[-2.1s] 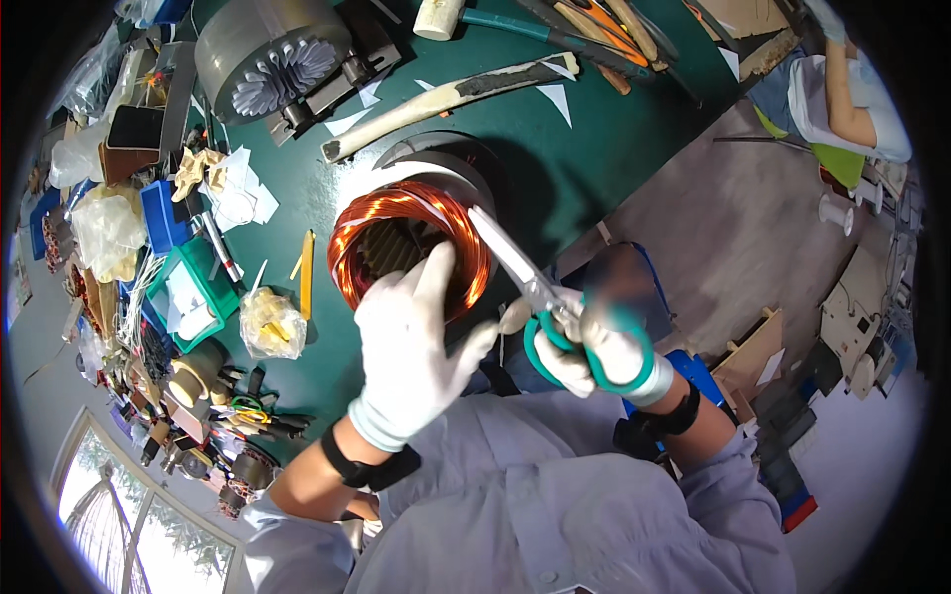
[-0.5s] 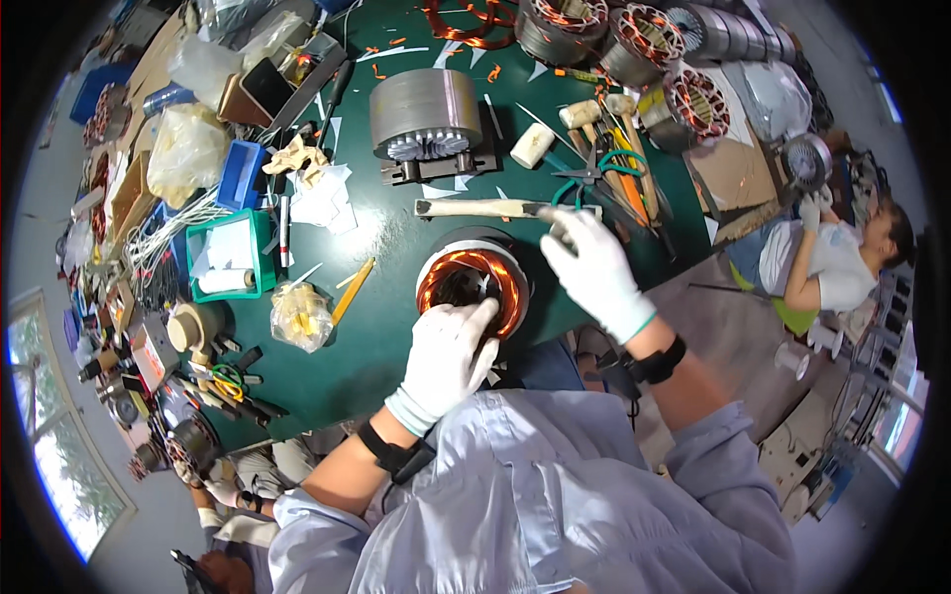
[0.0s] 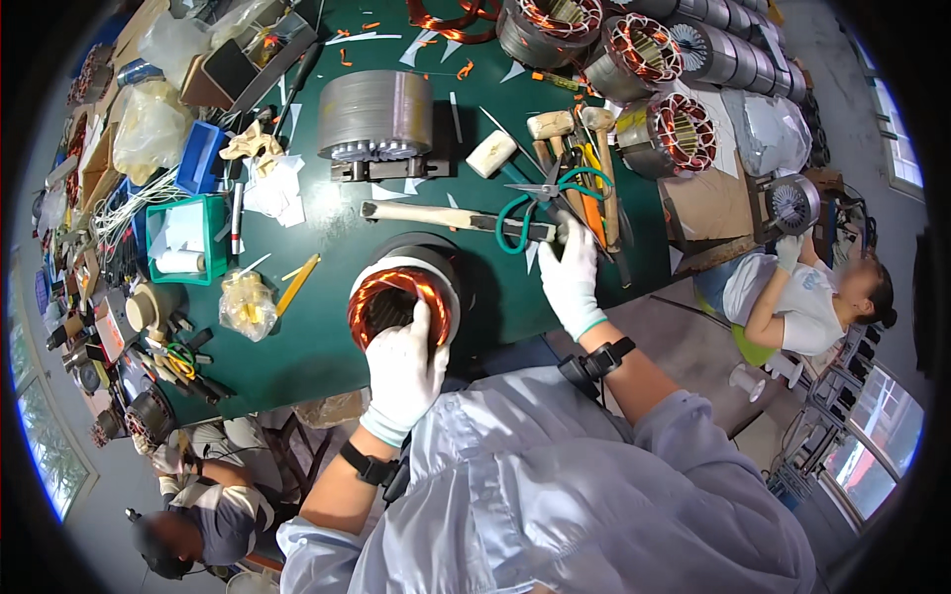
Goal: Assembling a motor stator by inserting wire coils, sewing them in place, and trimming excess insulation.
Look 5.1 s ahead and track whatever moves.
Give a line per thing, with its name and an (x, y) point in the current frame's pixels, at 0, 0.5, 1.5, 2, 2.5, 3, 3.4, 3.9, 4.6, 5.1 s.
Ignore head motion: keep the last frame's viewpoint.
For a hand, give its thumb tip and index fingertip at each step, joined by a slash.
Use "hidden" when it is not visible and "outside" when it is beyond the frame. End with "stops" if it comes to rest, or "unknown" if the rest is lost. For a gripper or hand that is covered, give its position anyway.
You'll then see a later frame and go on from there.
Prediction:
green-handled scissors: (547, 193) (541, 200) (474, 354) (475, 333) (476, 231) (489, 198) stops
stator with copper windings: (404, 301) (404, 303) (403, 303) (400, 304) (398, 303) (395, 317) (393, 328) (382, 308) (292, 370) (292, 370)
left hand: (443, 349)/(423, 299) (447, 346)/(422, 294) (437, 358)/(423, 301) (441, 352)/(428, 303) (436, 352)/(426, 310) (431, 316)/(401, 273) (379, 309)/(391, 274) (269, 116)/(266, 121) (234, 331)/(264, 321) (263, 425)/(245, 387)
right hand: (542, 245)/(561, 213) (537, 229)/(555, 171) (487, 341)/(445, 360) (506, 295)/(463, 346) (473, 262)/(478, 218) (383, 324)/(363, 280) (393, 308)/(378, 265) (391, 308)/(374, 286) (267, 367)/(250, 351) (287, 396)/(285, 375)

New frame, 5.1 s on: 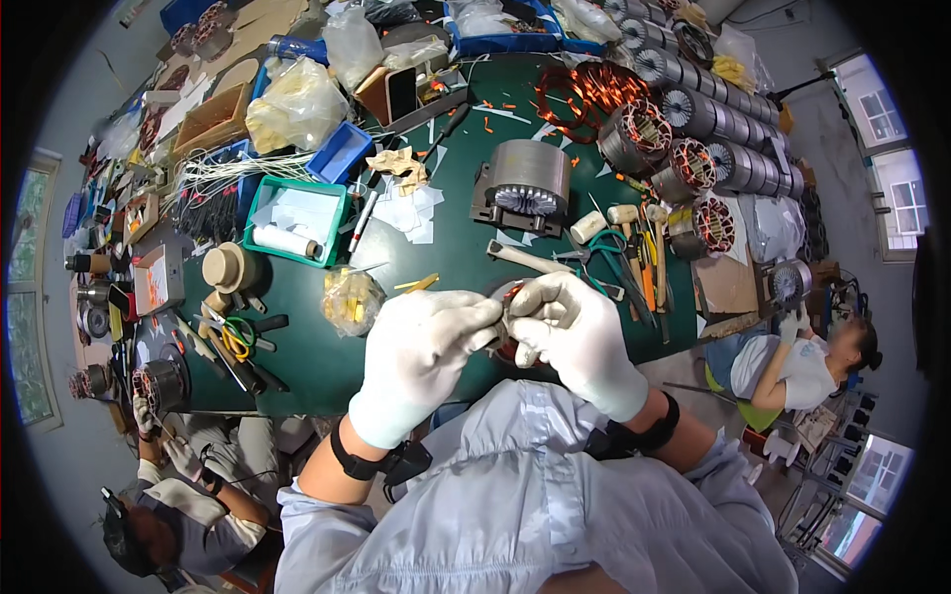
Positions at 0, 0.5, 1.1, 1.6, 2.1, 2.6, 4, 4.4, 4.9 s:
stator with copper windings: (511, 324) (511, 324) (511, 324) (511, 324) (511, 324) (511, 324) (511, 300) (511, 305) (518, 310)
crumpled beige tape wad: (398, 168) (398, 168) (398, 168) (398, 168) (398, 168) (398, 168) (402, 176) (444, 204) (425, 168)
left hand: (492, 338)/(490, 302) (497, 343)/(493, 335) (519, 333)/(507, 289) (519, 362)/(529, 308) (535, 355)/(539, 342) (559, 372)/(537, 377) (392, 170)/(380, 173) (423, 206)/(419, 199) (389, 186)/(386, 187)
right hand: (511, 323)/(514, 307) (554, 316)/(547, 304) (534, 309)/(525, 292) (550, 364)/(522, 353) (532, 441)/(518, 440) (541, 454)/(522, 456) (514, 321)/(511, 295) (518, 324)/(514, 296) (524, 322)/(519, 297)

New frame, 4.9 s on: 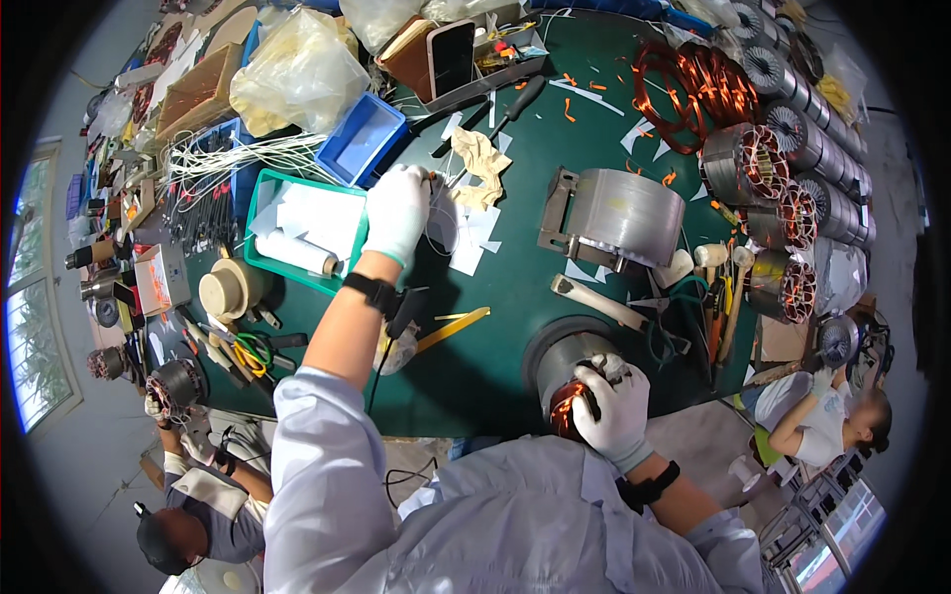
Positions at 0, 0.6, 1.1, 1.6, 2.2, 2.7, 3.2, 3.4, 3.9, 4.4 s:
metal lacing needle: hidden hidden (589, 383) (496, 534) hidden hidden hidden hidden hidden hidden
short scrap of white string: (435, 238) (428, 257) (522, 448) (489, 537) (353, 454) hidden hidden hidden hidden hidden
left hand: (423, 183)/(420, 182) (448, 263)/(435, 262) (426, 461)/(426, 443) (474, 545)/(477, 521) (355, 463)/(352, 459) (381, 482)/(373, 458) (366, 503)/(367, 493) (364, 485)/(366, 475) (360, 500)/(360, 493) (367, 495)/(367, 484)
right hand: (583, 398)/(583, 370) (580, 390)/(583, 367) (558, 404)/(541, 393) (509, 538)/(508, 526) (461, 526)/(462, 516) (390, 476)/(385, 454) (384, 356)/(369, 344) (410, 328)/(394, 313) (265, 244)/(257, 223) (208, 226)/(214, 214)

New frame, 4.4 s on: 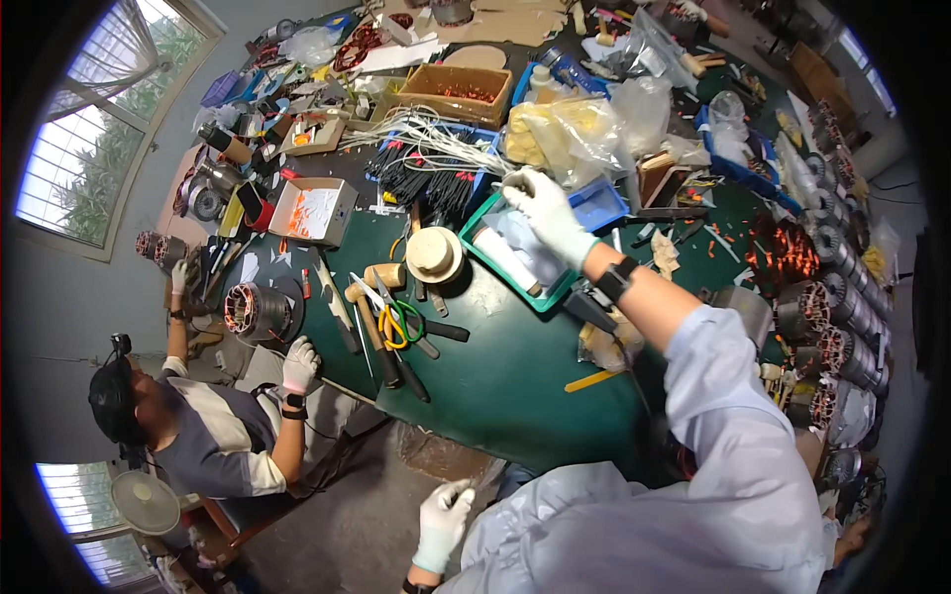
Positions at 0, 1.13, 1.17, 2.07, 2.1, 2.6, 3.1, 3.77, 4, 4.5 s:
metal lacing needle: hidden hidden hidden hidden hidden (709, 554) (713, 549) (697, 570) (698, 575) hidden
long white lacing string: (498, 200) (605, 560) (611, 591) (677, 561) (678, 557) (700, 580) (698, 580) (688, 588) outside hidden
left hand: (470, 494)/(469, 486) (244, 464)/(249, 446) (222, 497)/(225, 482) (631, 570)/(650, 565) (640, 567)/(662, 561) (692, 571)/(709, 559) (689, 567)/(693, 542) (681, 584)/(701, 564) (681, 581)/(701, 564) (669, 562)/(690, 568)

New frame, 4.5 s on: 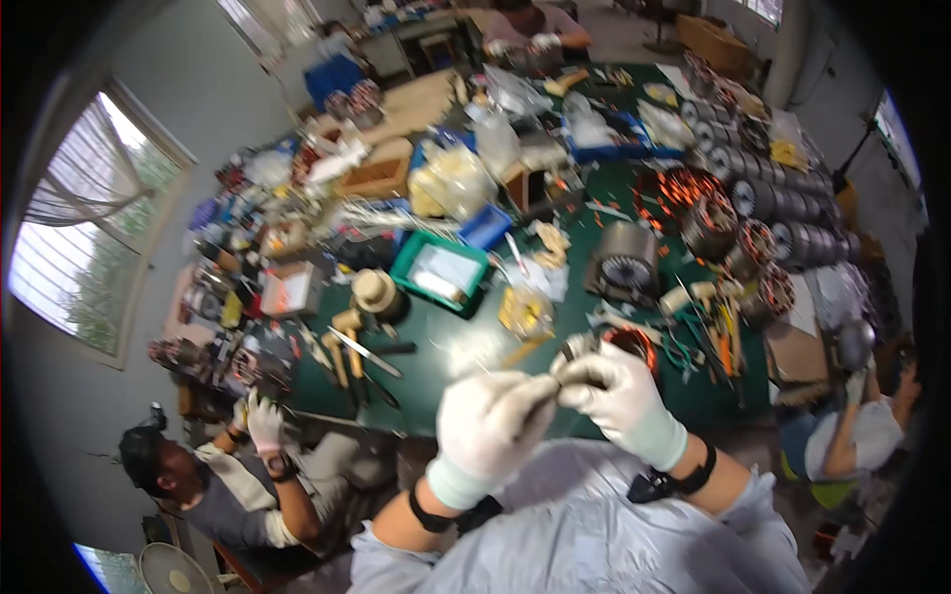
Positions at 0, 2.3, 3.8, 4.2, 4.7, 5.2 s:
green-handled scissors: (666, 337) (666, 337) (528, 462) (551, 463) (700, 313) (696, 327)
long white lacing string: hidden (594, 421) (539, 419) (547, 418) (563, 418) (531, 422)
left hand: (542, 398)/(549, 384) (334, 311)/(341, 304) (432, 424)/(422, 380) (508, 446)/(510, 439) (500, 470)/(495, 450) (551, 525)/(553, 530)
right hand: (557, 396)/(556, 380) (748, 414)/(743, 407) (558, 455)/(488, 460) (597, 455)/(517, 468) (702, 326)/(713, 306) (694, 396)/(699, 390)

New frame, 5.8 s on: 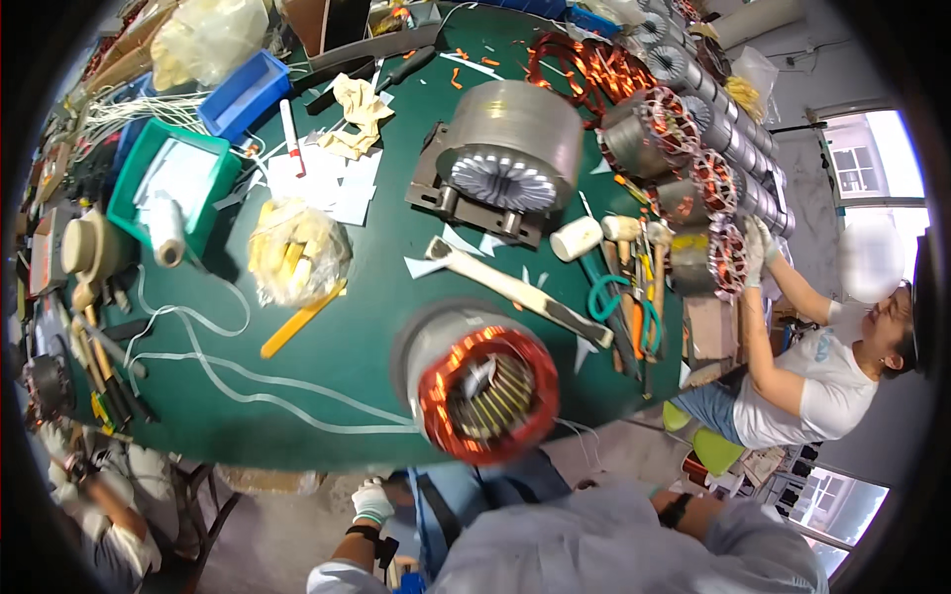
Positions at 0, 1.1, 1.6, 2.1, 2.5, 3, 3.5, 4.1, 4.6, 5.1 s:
stator with copper windings: (481, 386) (481, 386) (481, 386) (473, 383) (484, 387) (493, 401) (484, 388) (481, 382) (477, 395) (472, 396)
metal lacing needle: hidden hidden hidden hidden (512, 461) (492, 455) (490, 450) (497, 446) (495, 435) hidden
long white lacing string: (290, 394) (417, 323) (468, 387) (417, 372) (391, 364) (428, 350) (399, 342) (374, 301) (455, 306) (562, 312)
left hand: (394, 495)/(381, 477) (345, 449)/(348, 441) unknown
right hand: (604, 491)/(598, 488) (602, 476)/(578, 472) (718, 559)/(720, 542) unknown

